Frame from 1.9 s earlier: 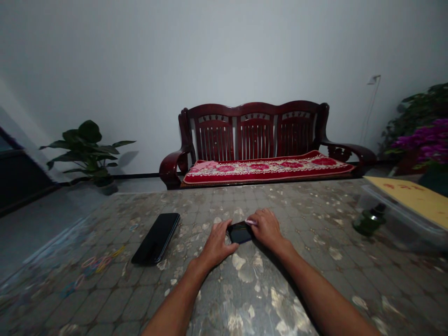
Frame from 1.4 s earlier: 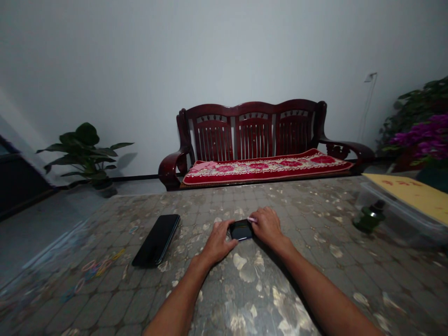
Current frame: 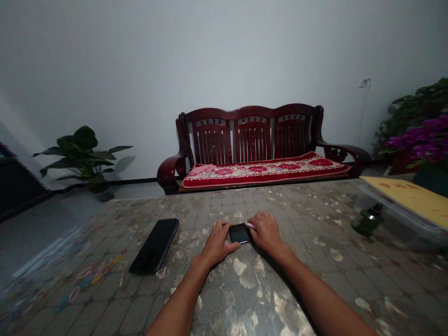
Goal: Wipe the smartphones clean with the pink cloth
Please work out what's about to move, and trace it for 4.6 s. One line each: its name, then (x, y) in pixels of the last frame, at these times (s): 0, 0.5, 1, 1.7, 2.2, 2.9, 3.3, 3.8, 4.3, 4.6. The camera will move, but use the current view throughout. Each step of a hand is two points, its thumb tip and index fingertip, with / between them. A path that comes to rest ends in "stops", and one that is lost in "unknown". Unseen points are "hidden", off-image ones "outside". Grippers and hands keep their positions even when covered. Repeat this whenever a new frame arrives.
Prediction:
small pink cloth: (250, 225) (263, 221) (263, 228) (264, 222) (266, 217) (262, 220) (255, 225) (255, 224) (252, 226) (255, 222)
right hand: (251, 226)/(250, 228) (263, 222)/(260, 223) (263, 228)/(260, 229) (261, 221)/(257, 222) (262, 216)/(259, 216) (261, 221)/(259, 221) (256, 225)/(253, 226) (256, 224)/(254, 226) (252, 226)/(252, 227) (255, 223)/(253, 223)

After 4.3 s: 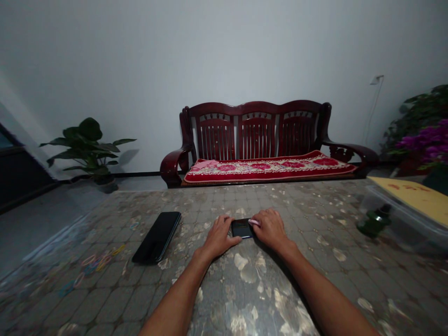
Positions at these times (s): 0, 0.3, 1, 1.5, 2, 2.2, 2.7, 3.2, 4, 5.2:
small pink cloth: (254, 222) (257, 218) (243, 224) (248, 227) (251, 227) (268, 215) (270, 215) (271, 220) (277, 230) (258, 231)
right hand: (255, 222)/(254, 224) (257, 220)/(256, 220) (246, 225)/(242, 225) (251, 227)/(247, 227) (254, 226)/(251, 227) (268, 215)/(264, 215) (272, 216)/(268, 215) (274, 220)/(269, 221) (279, 230)/(273, 231) (262, 233)/(256, 234)

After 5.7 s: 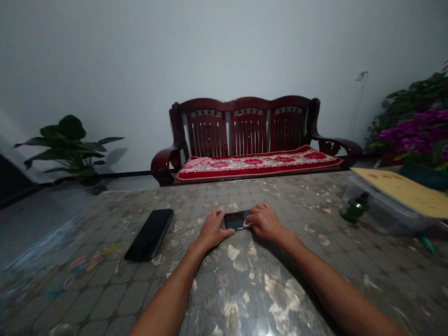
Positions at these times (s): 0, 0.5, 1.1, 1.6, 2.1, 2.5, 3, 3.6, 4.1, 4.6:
black smartphone: (242, 219) (242, 218) (245, 227) (253, 228) stops
small pink cloth: (249, 224) (262, 208) (247, 205) (257, 201) (258, 212) (258, 214) (259, 218) (260, 224) (256, 226) (254, 223)
left hand: (231, 231)/(228, 215) (233, 231)/(227, 216) (237, 247)/(233, 234) (248, 251)/(248, 235) (251, 251)/(252, 236) (251, 251)/(253, 236) (245, 251)/(252, 235) (247, 253)/(251, 238) (249, 253)/(252, 240) (250, 253)/(250, 243)
right hand: (252, 223)/(248, 225) (263, 209)/(261, 209) (248, 206)/(247, 206) (255, 203)/(253, 204) (261, 213)/(257, 214) (260, 215)/(256, 216) (262, 218)/(259, 221) (261, 225)/(260, 227) (257, 225)/(257, 227) (254, 222)/(256, 224)

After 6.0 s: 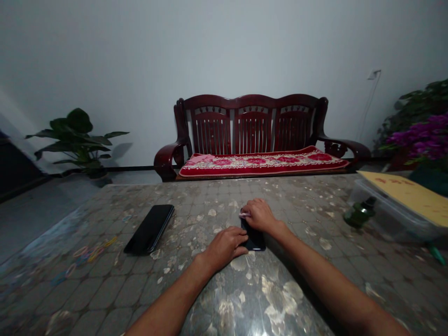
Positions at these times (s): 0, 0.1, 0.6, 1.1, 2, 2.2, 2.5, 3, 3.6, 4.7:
small pink cloth: (244, 215) (246, 209) (249, 208) (246, 206) (244, 213) (246, 212) (247, 213) (247, 218) (252, 215) (251, 232)
left hand: (247, 253)/(249, 243) (247, 252)/(249, 242) (247, 251)/(249, 242) (247, 243)/(246, 246) stops
right hand: (245, 214)/(244, 213) (246, 210)/(246, 211) (249, 208)/(248, 208) (246, 207)/(245, 207) (245, 214)/(244, 214) (245, 213)/(245, 213) (247, 213)/(246, 213) (248, 216)/(247, 217) (253, 217)/(253, 218) (253, 231)/(250, 233)

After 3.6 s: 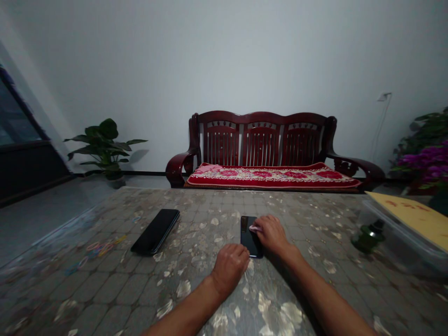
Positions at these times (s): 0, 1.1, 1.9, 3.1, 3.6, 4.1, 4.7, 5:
small pink cloth: (254, 228) (252, 246) (254, 229) (250, 226) (247, 225) (251, 228) (264, 236) (269, 231)
left hand: (246, 256)/(247, 259) (247, 257)/(246, 263) (247, 258)/(247, 264) (247, 259)/(247, 264) (247, 259)/(247, 263) (247, 259)/(247, 263) (238, 235)/(248, 231) (243, 225)/(258, 222)
right hand: (255, 230)/(255, 231) (255, 245)/(251, 247) (255, 230)/(253, 231) (250, 226)/(248, 227) (248, 226)/(247, 227) (251, 229)/(250, 230) (260, 236)/(258, 237) (266, 233)/(263, 233)

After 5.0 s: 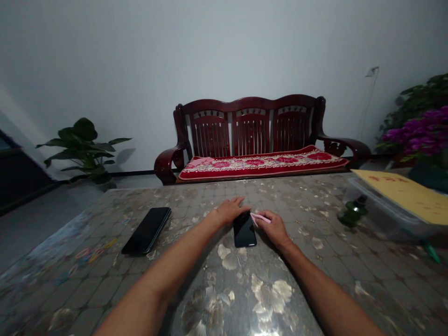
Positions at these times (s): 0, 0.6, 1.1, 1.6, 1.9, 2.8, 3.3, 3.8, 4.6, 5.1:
black smartphone: (244, 228) (240, 224) (240, 233) (238, 235) (239, 235) (241, 232) stops
small pink cloth: (260, 217) (262, 215) (258, 223) (252, 225) (253, 223) (250, 229) (249, 230) (253, 228) (256, 220) (251, 223)
left hand: (235, 214)/(250, 210) (221, 231)/(230, 211) (225, 247)/(229, 221) (224, 251)/(227, 228) (225, 250)/(227, 229) (227, 246)/(228, 227) stops
right hand: (256, 219)/(254, 219) (257, 216)/(256, 218) (257, 223)/(255, 224) (253, 226)/(252, 227) (253, 224)/(253, 226) (251, 228)/(253, 231) (250, 230)/(251, 232) (254, 227)/(255, 230) (255, 221)/(256, 222) (251, 223)/(251, 225)

